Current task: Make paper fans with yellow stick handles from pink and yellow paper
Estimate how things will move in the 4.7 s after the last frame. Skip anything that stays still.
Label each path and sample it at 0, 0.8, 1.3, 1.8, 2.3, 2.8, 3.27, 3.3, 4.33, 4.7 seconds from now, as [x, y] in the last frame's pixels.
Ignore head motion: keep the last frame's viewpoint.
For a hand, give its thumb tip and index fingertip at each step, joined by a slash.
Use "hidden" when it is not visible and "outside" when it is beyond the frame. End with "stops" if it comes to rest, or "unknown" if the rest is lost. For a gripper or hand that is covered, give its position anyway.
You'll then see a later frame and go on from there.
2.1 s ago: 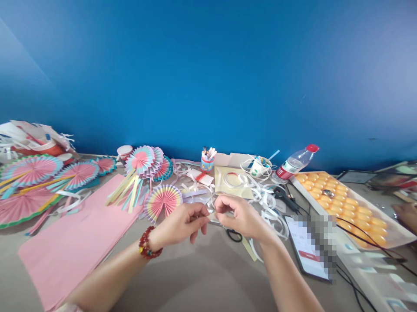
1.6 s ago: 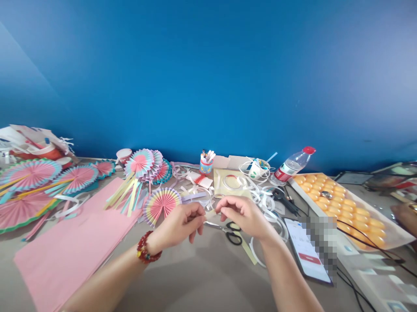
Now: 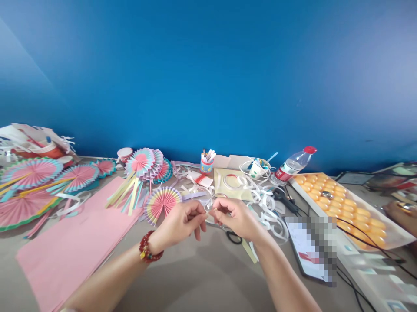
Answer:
yellow paper stick: [208, 213] [203, 205] [191, 224] [211, 240] [216, 251] [215, 249] [206, 257] [207, 260] [217, 255] [218, 258]
yellow paper stick: hidden [181, 230] [181, 230] [181, 230] [181, 230] [197, 224] [199, 245] [197, 250] [208, 259] [216, 257]
left hand: [210, 214]/[205, 221] [182, 211]/[178, 217] [174, 245]/[173, 251] [174, 251]/[174, 256] [156, 214]/[157, 216] [196, 222]/[196, 226] [207, 233]/[203, 241] [207, 234]/[203, 241] [209, 259]/[208, 258] [205, 254]/[207, 257]
right hand: [211, 210]/[216, 218] [226, 197]/[227, 206] [196, 228]/[194, 221] [211, 223]/[209, 231] [205, 234]/[204, 240] [212, 230]/[210, 230] [211, 245]/[212, 243] [211, 245]/[212, 243] [216, 256]/[215, 253] [216, 257]/[214, 258]

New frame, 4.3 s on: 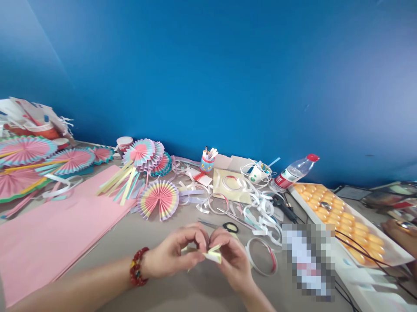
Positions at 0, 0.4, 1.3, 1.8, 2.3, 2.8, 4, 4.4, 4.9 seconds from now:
yellow paper stick: [214, 253] [215, 256] [210, 249] [194, 258] [192, 260] [193, 259] [205, 242] [207, 239] [211, 237]
yellow paper stick: [203, 257] [213, 255] [208, 250] [194, 258] [192, 262] [193, 259] [205, 242] [207, 239] [211, 237]
left hand: [206, 255]/[204, 256] [202, 250]/[203, 254] [205, 245]/[203, 249] [208, 241]/[205, 245] [209, 242]/[206, 246] [210, 245]/[205, 248] [211, 243]/[207, 255] [208, 240]/[203, 258] [210, 243]/[205, 259]
right hand: [212, 253]/[211, 251] [212, 255]/[210, 256] [207, 252]/[209, 248] [207, 243]/[209, 243] [211, 242]/[210, 229] [213, 241]/[209, 234] [213, 234]/[211, 243] [208, 238]/[209, 241] [226, 222]/[229, 230]

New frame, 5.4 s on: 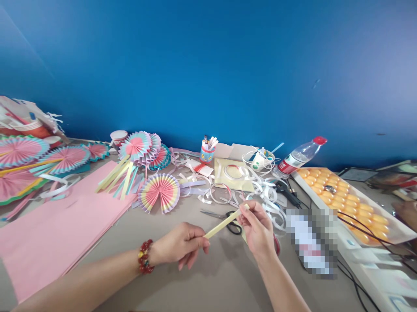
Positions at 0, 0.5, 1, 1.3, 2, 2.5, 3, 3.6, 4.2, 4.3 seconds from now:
yellow paper stick: [222, 225] [199, 255] [193, 254] [192, 253] stops
yellow paper stick: [222, 225] [199, 255] [193, 254] [192, 253] stops
left hand: [210, 240]/[204, 253] [214, 232]/[213, 243] [208, 231]/[202, 240] [203, 232]/[203, 239] [199, 237]/[198, 242] stops
right hand: [242, 206]/[244, 213] [215, 220]/[219, 227] [212, 220]/[215, 218] [212, 228]/[208, 230] [211, 233]/[208, 234] stops

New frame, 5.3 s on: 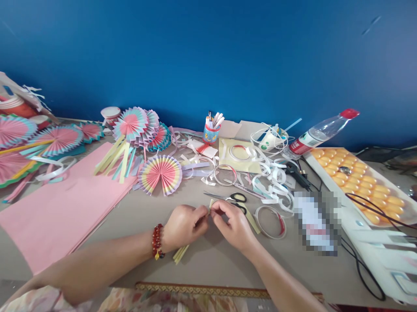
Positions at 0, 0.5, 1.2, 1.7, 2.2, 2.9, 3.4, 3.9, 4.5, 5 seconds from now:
left hand: [202, 217]/[203, 222] [202, 218]/[202, 223] [205, 220]/[203, 224] [208, 219]/[203, 223] [203, 219]/[203, 223] [202, 223]/[204, 225] [204, 220]/[204, 224] [202, 221]/[203, 223] [208, 215]/[203, 220] [210, 214]/[205, 221]
right hand: [216, 213]/[214, 216] [216, 215]/[214, 217] [213, 215]/[214, 217] [214, 211]/[214, 213] [214, 211]/[211, 214] [216, 213]/[212, 217] [215, 213]/[212, 216] [216, 213]/[212, 216] [222, 206]/[220, 210] [232, 197]/[226, 194]

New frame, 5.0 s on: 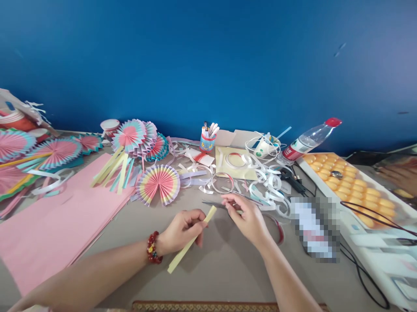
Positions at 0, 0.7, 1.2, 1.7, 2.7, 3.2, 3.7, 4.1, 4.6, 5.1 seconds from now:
yellow paper stick: [192, 240] [192, 246] [189, 251] [200, 241] [191, 244] stops
yellow paper stick: [192, 240] [192, 249] [190, 253] [200, 243] [192, 245] stops
left hand: [208, 223]/[204, 230] [207, 231]/[205, 238] [205, 239]/[204, 247] [212, 225]/[212, 229] [204, 224]/[201, 231] [201, 228]/[202, 233] stops
right hand: [229, 205]/[224, 202] [224, 221]/[217, 211] [225, 228]/[222, 224] [226, 215]/[227, 217] [214, 219]/[212, 224] stops

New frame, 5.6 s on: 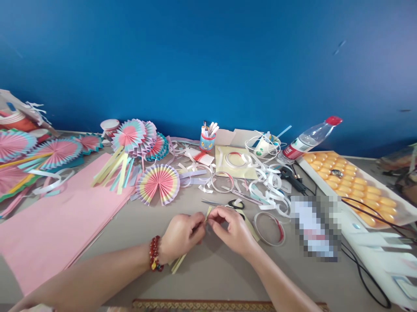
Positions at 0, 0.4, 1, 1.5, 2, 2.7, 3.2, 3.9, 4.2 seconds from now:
yellow paper stick: [190, 242] [191, 242] [191, 243] [191, 242] [189, 236] [199, 213] [209, 217] [198, 214] [183, 200]
yellow paper stick: [192, 243] [193, 243] [193, 243] [192, 243] [189, 236] [199, 213] [209, 217] [198, 214] [183, 200]
left hand: [201, 226]/[201, 233] [202, 227]/[201, 233] [202, 226]/[202, 233] [203, 224]/[201, 232] [205, 215]/[201, 224] [198, 195]/[206, 198] [201, 199]/[208, 201] [189, 205]/[194, 205] [187, 204]/[192, 201]
right hand: [213, 221]/[212, 225] [213, 221]/[212, 225] [214, 222]/[213, 225] [217, 221]/[217, 224] [235, 203]/[233, 203] [202, 207]/[198, 203] [200, 204]/[199, 212] [191, 204]/[189, 215] [188, 203]/[187, 210]

